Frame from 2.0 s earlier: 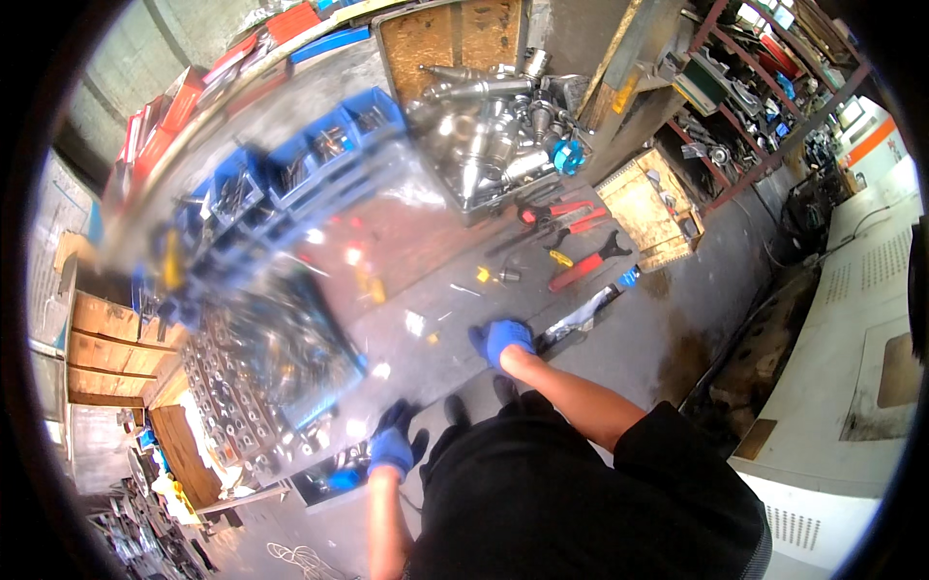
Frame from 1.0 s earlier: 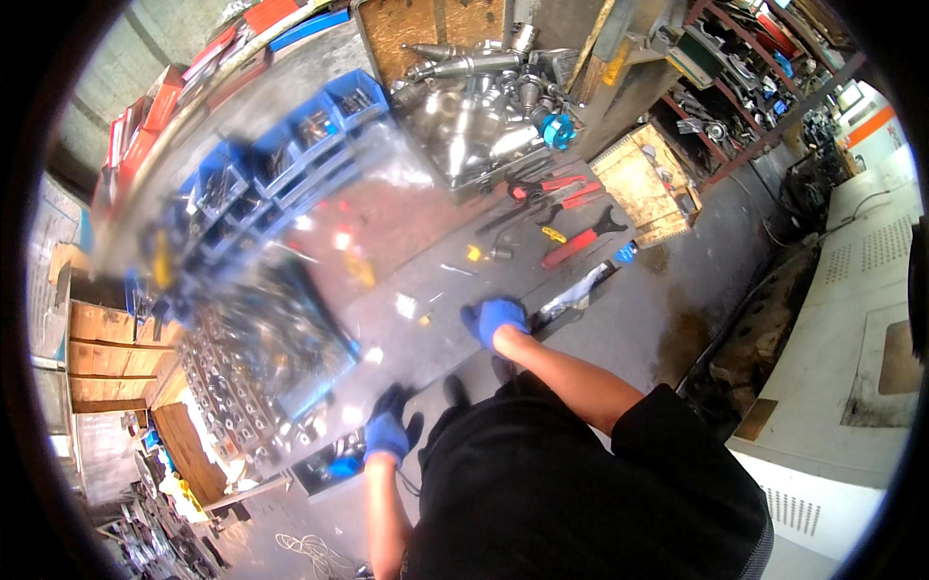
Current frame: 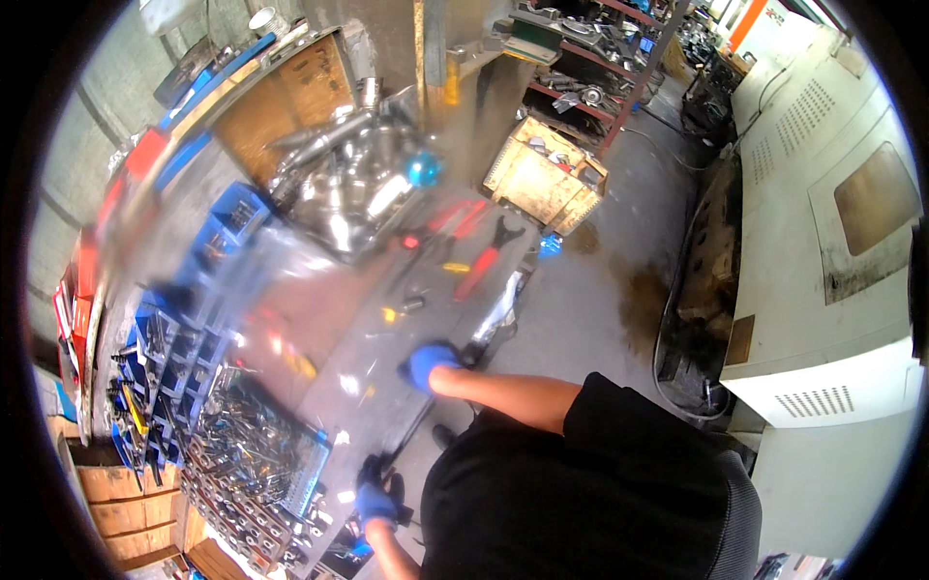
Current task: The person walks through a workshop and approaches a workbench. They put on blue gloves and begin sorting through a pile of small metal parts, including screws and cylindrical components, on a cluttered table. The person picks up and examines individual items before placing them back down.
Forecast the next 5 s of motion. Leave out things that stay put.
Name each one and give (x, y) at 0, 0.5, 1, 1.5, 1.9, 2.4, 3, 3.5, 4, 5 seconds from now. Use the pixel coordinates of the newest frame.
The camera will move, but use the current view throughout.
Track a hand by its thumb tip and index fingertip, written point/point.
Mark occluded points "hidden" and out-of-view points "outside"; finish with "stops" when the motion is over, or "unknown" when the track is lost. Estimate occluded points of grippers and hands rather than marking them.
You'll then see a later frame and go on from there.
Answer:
right hand: (401, 368)/(417, 368) (398, 370)/(412, 369) (401, 369)/(419, 368) (404, 365)/(427, 366) (409, 359)/(428, 368) (415, 347)/(439, 353) (413, 349)/(435, 354) (410, 351)/(434, 360) (414, 352)/(435, 359) (335, 390)/(336, 384)

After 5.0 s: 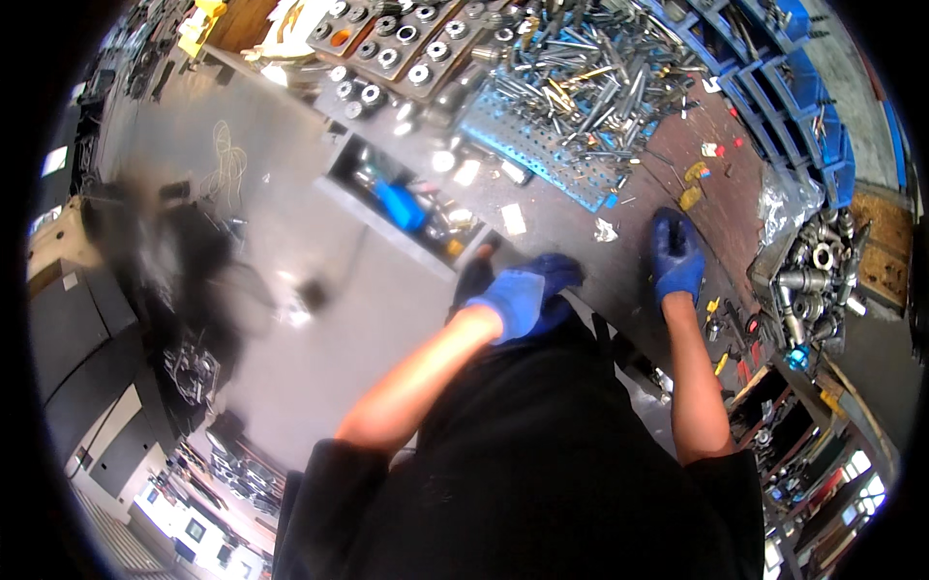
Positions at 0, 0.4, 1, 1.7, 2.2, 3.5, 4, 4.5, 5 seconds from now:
small metal drill bit: hidden hidden hidden hidden hidden (537, 189) (539, 189) (543, 197) (541, 224)
left hand: (569, 301)/(580, 279) (567, 300)/(579, 278) (509, 175)/(508, 149) (500, 115)/(497, 102) (491, 91)/(498, 73) (517, 183)/(519, 102) (514, 188)/(518, 112) (529, 196)/(524, 120) (539, 197)/(523, 124)
right hand: (655, 222)/(655, 217) (634, 210)/(639, 211) (633, 213)/(638, 217) (627, 213)/(632, 218) stops

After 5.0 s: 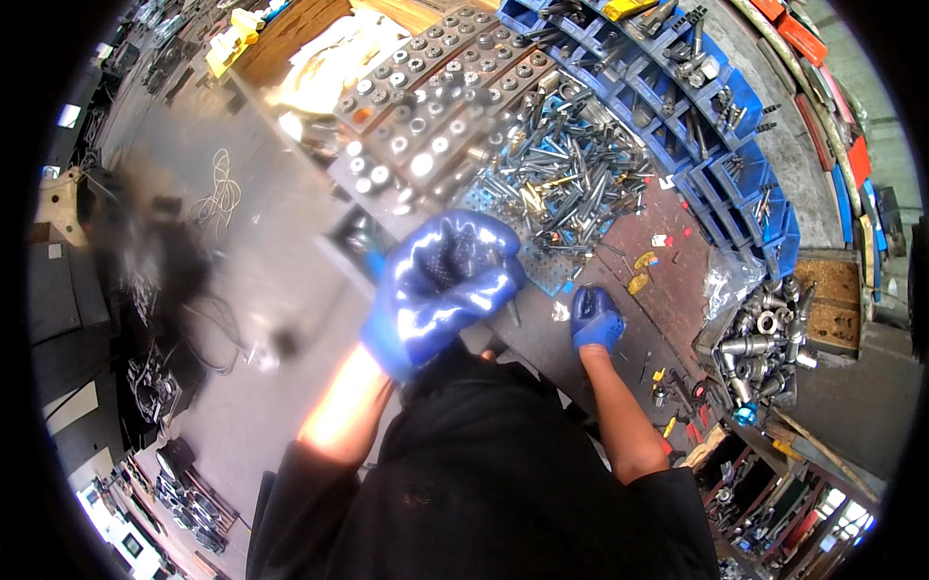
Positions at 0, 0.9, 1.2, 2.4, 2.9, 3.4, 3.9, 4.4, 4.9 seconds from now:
small metal drill bit: (509, 303) hidden hidden (503, 273) (486, 266) (491, 271) (500, 278) (519, 347) (515, 332)
left hand: (510, 286)/(504, 238) (504, 279)/(491, 251) (503, 278)/(492, 249) (509, 293)/(508, 259) (462, 257)/(489, 210) (472, 268)/(492, 215) (483, 274)/(498, 236) (521, 352)/(518, 344) (511, 333)/(526, 318)

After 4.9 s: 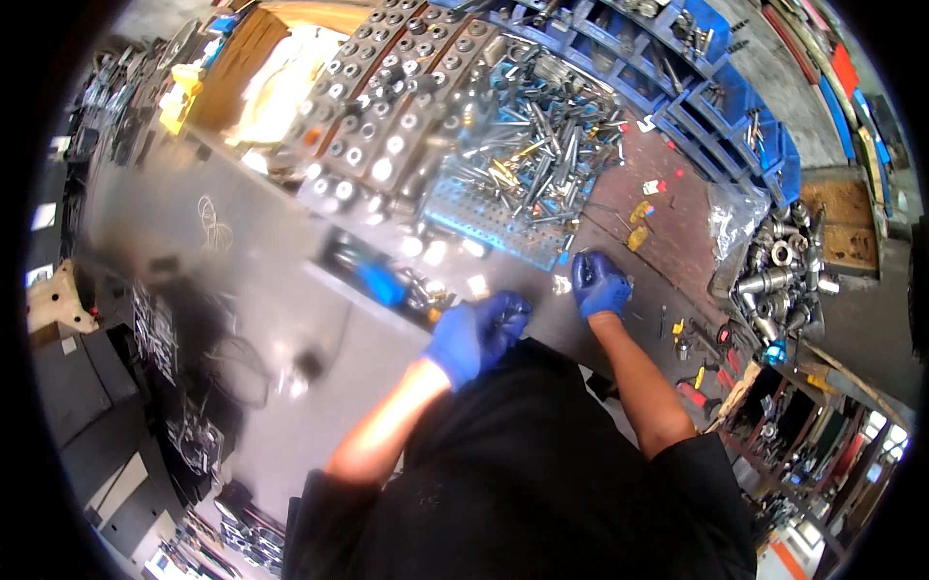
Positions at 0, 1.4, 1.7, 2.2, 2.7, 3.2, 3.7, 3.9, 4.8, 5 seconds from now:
small metal drill bit: (512, 320) hidden hidden hidden (536, 375) (546, 358) (528, 334) (506, 334) hidden hidden
left hand: (508, 323)/(520, 304) (553, 327)/(566, 316) (566, 342)/(574, 329) (563, 348)/(570, 336) (554, 358)/(565, 352) (548, 354)/(566, 349) (527, 339)/(533, 324) (499, 329)/(503, 314) (341, 215)/(338, 201) (367, 170)/(364, 157)
right hand: (578, 259)/(586, 260) (557, 256)/(559, 255) (563, 258)/(560, 256) (556, 255)/(556, 253) (558, 255)/(559, 252) (561, 260)/(558, 259) (574, 253)/(580, 259) (577, 255)/(582, 260) (587, 259)/(592, 263) (586, 260)/(590, 263)

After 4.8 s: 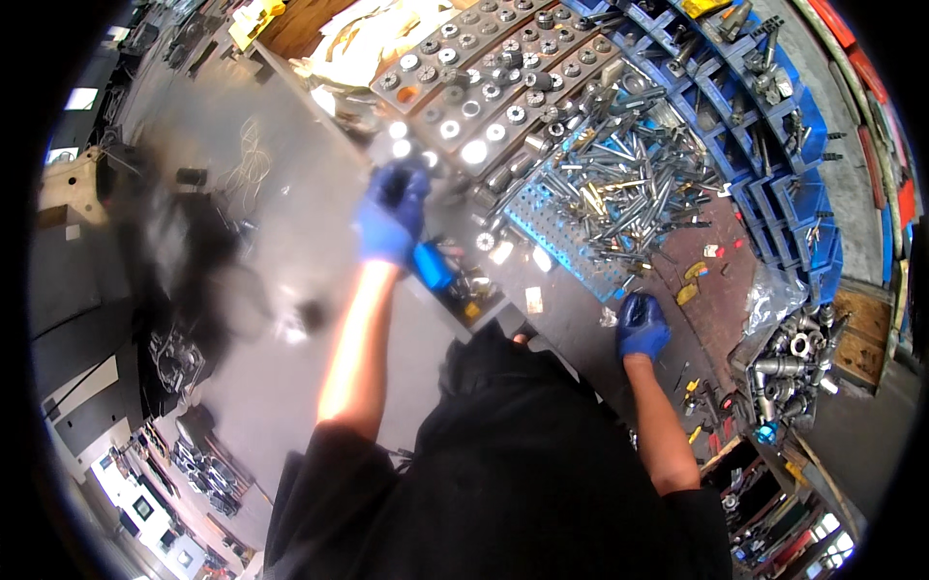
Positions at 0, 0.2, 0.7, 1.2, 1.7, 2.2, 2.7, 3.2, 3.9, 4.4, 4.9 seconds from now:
left hand: (420, 179)/(419, 163) (465, 143)/(464, 128) (531, 81)/(520, 77) (523, 106)/(520, 101) (533, 109)/(533, 107) (532, 122)/(531, 118) (417, 120)/(420, 110) (373, 142)/(377, 133) (418, 47)/(422, 42) (440, 49)/(440, 48) (448, 57)/(448, 55)

